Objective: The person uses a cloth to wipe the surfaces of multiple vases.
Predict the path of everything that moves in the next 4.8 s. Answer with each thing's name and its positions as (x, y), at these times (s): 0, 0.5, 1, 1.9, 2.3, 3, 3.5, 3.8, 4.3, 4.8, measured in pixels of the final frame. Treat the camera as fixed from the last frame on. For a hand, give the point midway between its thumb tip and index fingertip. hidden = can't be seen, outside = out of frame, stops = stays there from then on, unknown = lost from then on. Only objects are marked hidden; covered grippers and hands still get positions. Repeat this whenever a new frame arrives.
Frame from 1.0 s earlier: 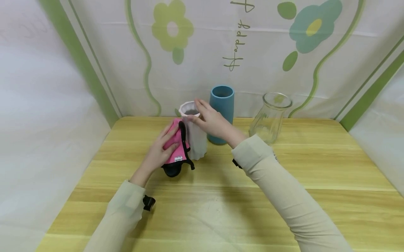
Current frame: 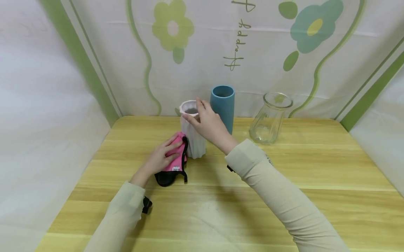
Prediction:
pink cloth with black trim: (175, 161) (172, 151) (180, 146) (176, 155) (181, 145) (177, 154) (174, 156) (177, 147) (180, 146) (177, 159)
left hand: (180, 149) (175, 136) (181, 130) (180, 139) (181, 128) (181, 141) (177, 140) (178, 131) (180, 132) (181, 144)

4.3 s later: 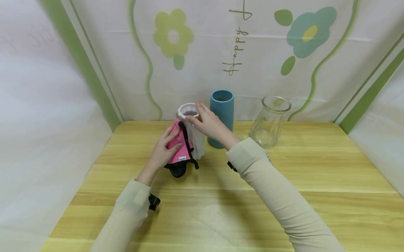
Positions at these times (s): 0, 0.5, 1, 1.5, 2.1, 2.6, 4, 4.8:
pink cloth with black trim: (181, 149) (178, 162) (176, 153) (180, 147) (177, 151) (174, 157) (165, 160) (175, 163)
white ribbed vase: (194, 133) (193, 132) (193, 133) (195, 132) (191, 130) (187, 126) (186, 123) (186, 123)
left hand: (181, 135) (182, 147) (176, 138) (181, 134) (180, 139) (179, 144) (168, 145) (181, 149)
right hand: (191, 108) (191, 108) (193, 106) (193, 107) (190, 106) (188, 102) (218, 95) (219, 98)

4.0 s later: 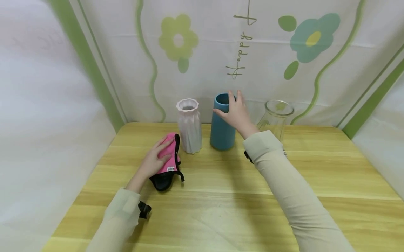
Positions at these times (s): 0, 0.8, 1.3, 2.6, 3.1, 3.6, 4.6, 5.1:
pink cloth with black trim: (168, 162) (178, 165) (191, 163) (214, 142) (221, 141) (220, 142) (211, 160) (216, 140)
blue vase: (223, 123) (224, 123) (226, 127) (235, 135) (238, 134) (237, 134) (235, 133) (238, 134)
left hand: (171, 147) (184, 151) (197, 149) (216, 128) (226, 131) (223, 133) (215, 149) (220, 130)
right hand: (222, 98) (223, 101) (226, 105) (233, 104) (232, 105) unknown

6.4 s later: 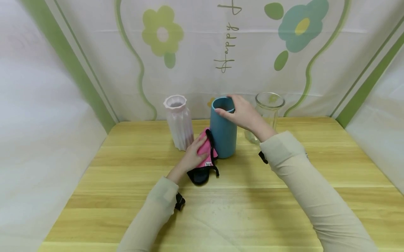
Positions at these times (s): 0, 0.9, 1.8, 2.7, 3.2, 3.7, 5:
pink cloth with black trim: (203, 157) (207, 137) (201, 158) (205, 139) (202, 154) (200, 155) (198, 159)
left hand: (208, 144) (210, 125) (205, 145) (207, 126) (205, 141) (202, 140) (201, 146)

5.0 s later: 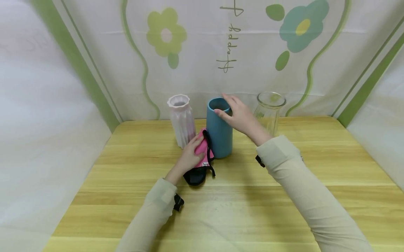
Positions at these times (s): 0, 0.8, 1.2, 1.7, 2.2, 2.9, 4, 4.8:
pink cloth with black trim: (200, 157) (204, 138) (202, 150) (200, 155) (203, 134) (203, 155) (203, 140) (202, 155)
left hand: (204, 144) (206, 126) (205, 138) (203, 140) (205, 121) (205, 140) (206, 124) (206, 139)

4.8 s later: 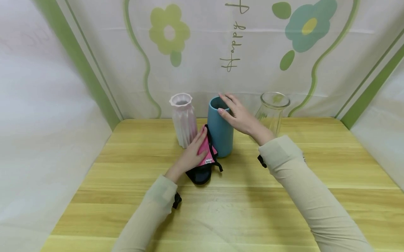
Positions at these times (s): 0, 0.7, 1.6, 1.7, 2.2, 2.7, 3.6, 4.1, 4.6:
pink cloth with black trim: (204, 155) (203, 145) (200, 155) (201, 156) (203, 142) (204, 145) (200, 150) (205, 140) (205, 153)
left hand: (208, 139) (205, 129) (205, 140) (204, 140) (205, 127) (206, 129) (203, 133) (208, 124) (207, 139)

